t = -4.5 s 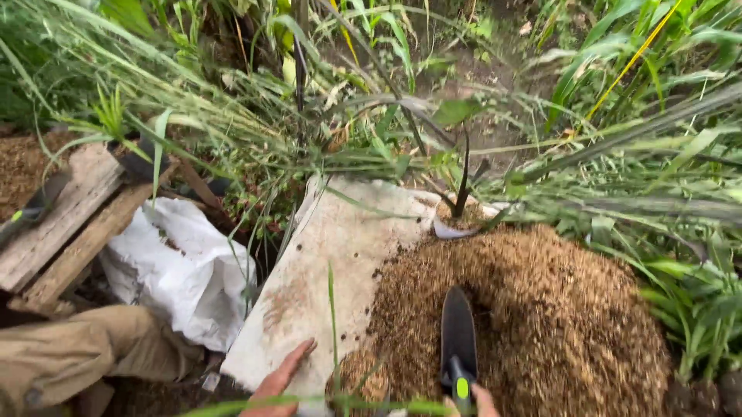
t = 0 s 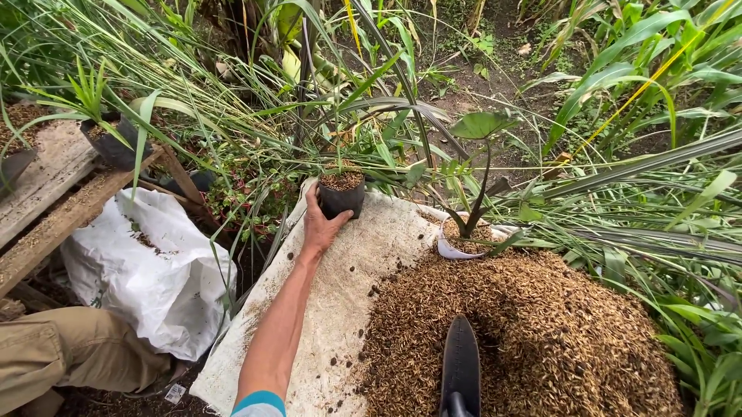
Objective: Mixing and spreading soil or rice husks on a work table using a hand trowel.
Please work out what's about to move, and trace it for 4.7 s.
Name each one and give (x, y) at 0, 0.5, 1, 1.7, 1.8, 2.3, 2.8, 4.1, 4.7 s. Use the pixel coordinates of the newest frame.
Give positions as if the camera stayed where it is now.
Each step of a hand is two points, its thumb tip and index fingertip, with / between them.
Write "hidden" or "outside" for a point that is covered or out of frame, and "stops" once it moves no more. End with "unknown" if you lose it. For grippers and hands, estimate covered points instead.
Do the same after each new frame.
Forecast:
black hand trowel with green-accented handle: hidden (461, 381) (460, 402) outside outside outside outside outside outside
left hand: (357, 213)/(321, 181) (345, 236)/(311, 212) (357, 359)/(372, 353) (309, 340)/(294, 313) (296, 336)/(278, 308) (298, 336)/(280, 308) (296, 332)/(281, 312) (293, 333)/(281, 316) (296, 336)/(279, 310)

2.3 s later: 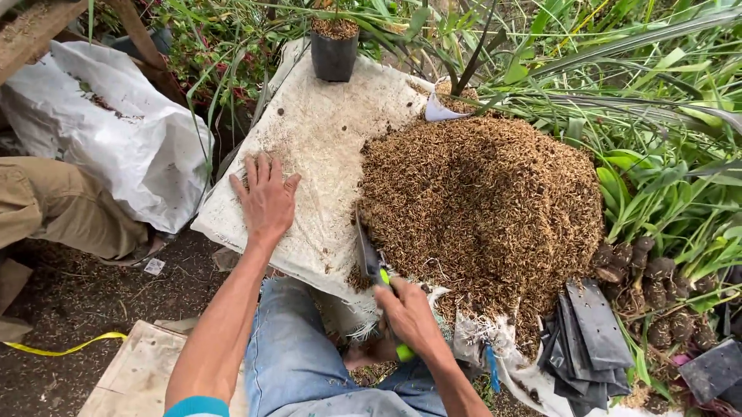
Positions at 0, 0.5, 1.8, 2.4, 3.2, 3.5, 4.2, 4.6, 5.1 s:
black hand trowel with green-accented handle: (378, 269) (438, 229) (397, 235) (366, 242) (387, 250) (374, 239) (422, 197) (391, 204) (357, 226)
right hand: (382, 289)/(380, 304) (446, 247)/(436, 248) (410, 246)/(396, 253) (380, 268)/(374, 266) (396, 276)/(395, 266) (378, 264)/(381, 257) (423, 215)/(423, 218) (390, 223)/(390, 234) (357, 243)/(349, 250)

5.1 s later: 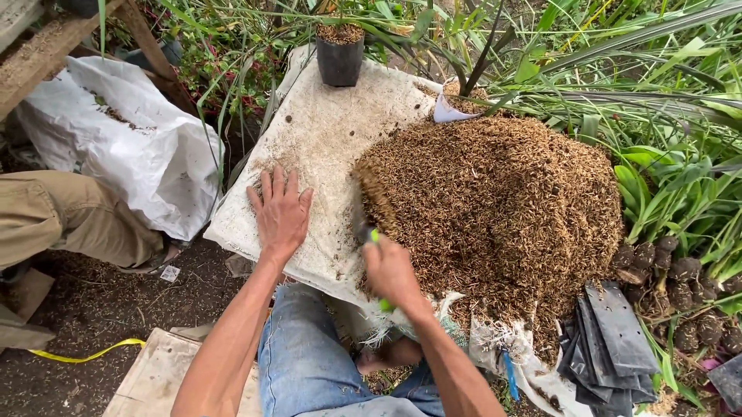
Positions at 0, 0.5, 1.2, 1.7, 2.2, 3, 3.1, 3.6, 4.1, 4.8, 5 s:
black hand trowel with green-accented handle: (368, 231) (423, 230) (340, 182) (396, 178) (433, 223) (413, 239) (395, 251) (369, 262) (393, 230) (396, 283) (391, 247)
left hand: (311, 187)/(294, 173) (311, 187)/(294, 173) (309, 187)/(294, 173) (310, 186)/(295, 174) (312, 187)/(294, 173) (314, 186)/(295, 172) (299, 175)/(293, 169) (259, 174)/(272, 168) (255, 176)/(272, 176) (265, 184)/(277, 181) (265, 180)/(279, 180)
right hand: (367, 248)/(360, 255) (430, 240)/(415, 255) (333, 193)/(327, 208) (394, 180)/(377, 183) (434, 234)/(415, 245) (415, 252)/(401, 270) (395, 266)/(383, 283) (374, 282)/(363, 282) (399, 243)/(386, 258) (405, 301)/(395, 307) (395, 267)/(392, 270)

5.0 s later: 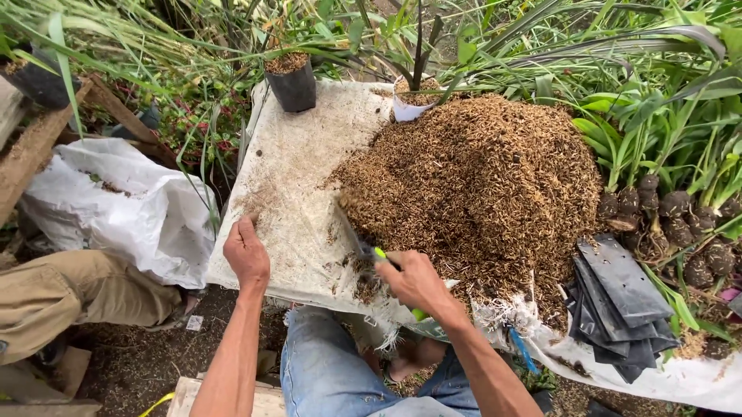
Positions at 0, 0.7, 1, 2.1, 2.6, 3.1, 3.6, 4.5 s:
black hand trowel with green-accented handle: (373, 251) (326, 225) (364, 152) (359, 229) (437, 222) (416, 234) (409, 244) (412, 244)
left hand: (243, 216)/(258, 213) (245, 216)/(258, 215) (247, 216)/(258, 215) (251, 215)/(262, 218) (255, 217)/(265, 220) (274, 212)/(279, 210) (331, 204)/(327, 194) (358, 196)/(345, 206)
right hand: (380, 269)/(381, 273) (320, 243)/(319, 249) (349, 162)/(347, 164) (362, 242)/(356, 246) (442, 246)/(425, 247) (421, 249)/(406, 255) (412, 264)/(403, 275) (416, 264)/(406, 271)

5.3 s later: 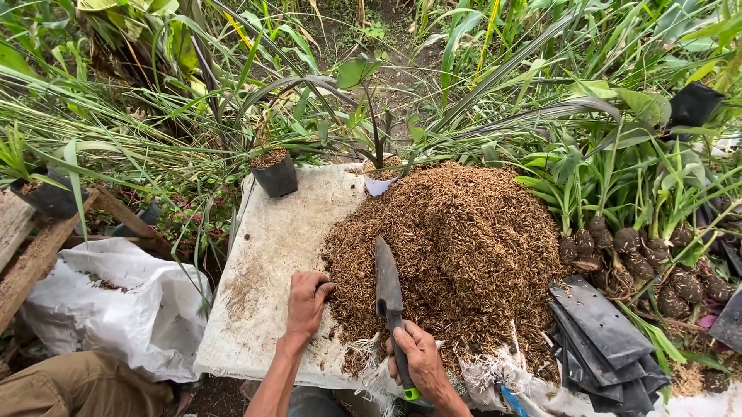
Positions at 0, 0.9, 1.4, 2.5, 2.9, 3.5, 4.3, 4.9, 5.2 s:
left hand: (333, 284)/(329, 286) (333, 271)/(322, 282) (350, 252)/(351, 259) (353, 249)/(355, 251) (359, 241)/(354, 253) (331, 284)/(335, 276) (327, 277)/(326, 275) (326, 288)/(324, 288) (315, 294)/(320, 288)

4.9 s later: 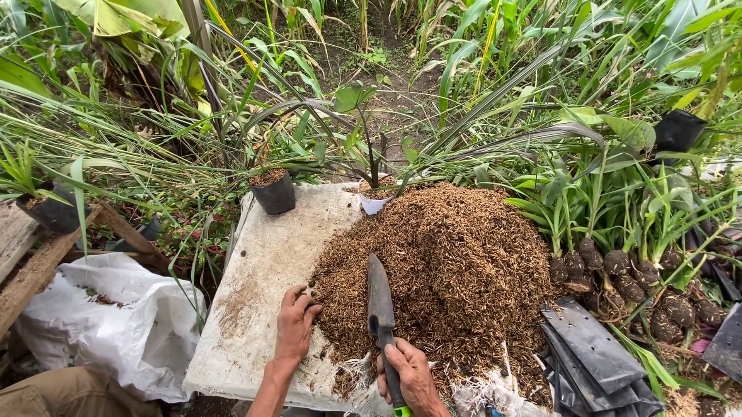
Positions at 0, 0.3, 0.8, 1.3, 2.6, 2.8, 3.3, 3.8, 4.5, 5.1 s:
black hand trowel with green-accented handle: (383, 328) (383, 327) (382, 328) (382, 327) (383, 327) (384, 321) (377, 305) (376, 304) (377, 301) (396, 311)
left hand: (320, 306)/(319, 305) (310, 312)/(315, 305) (317, 291)/(325, 290) (320, 293)/(323, 295) (330, 272)/(332, 273) (329, 272)/(331, 267) (333, 288)/(338, 280) (329, 288)/(326, 284) (334, 288)/(335, 283) (323, 278)/(331, 268)
right hand: (386, 346)/(379, 356) (387, 347)/(378, 353) (386, 346)/(375, 351) (386, 345)/(376, 351) (387, 345)/(381, 356) (387, 337)/(378, 336) (377, 316)/(384, 289) (329, 291)/(322, 280) (353, 285)/(345, 262) (401, 319)/(403, 298)

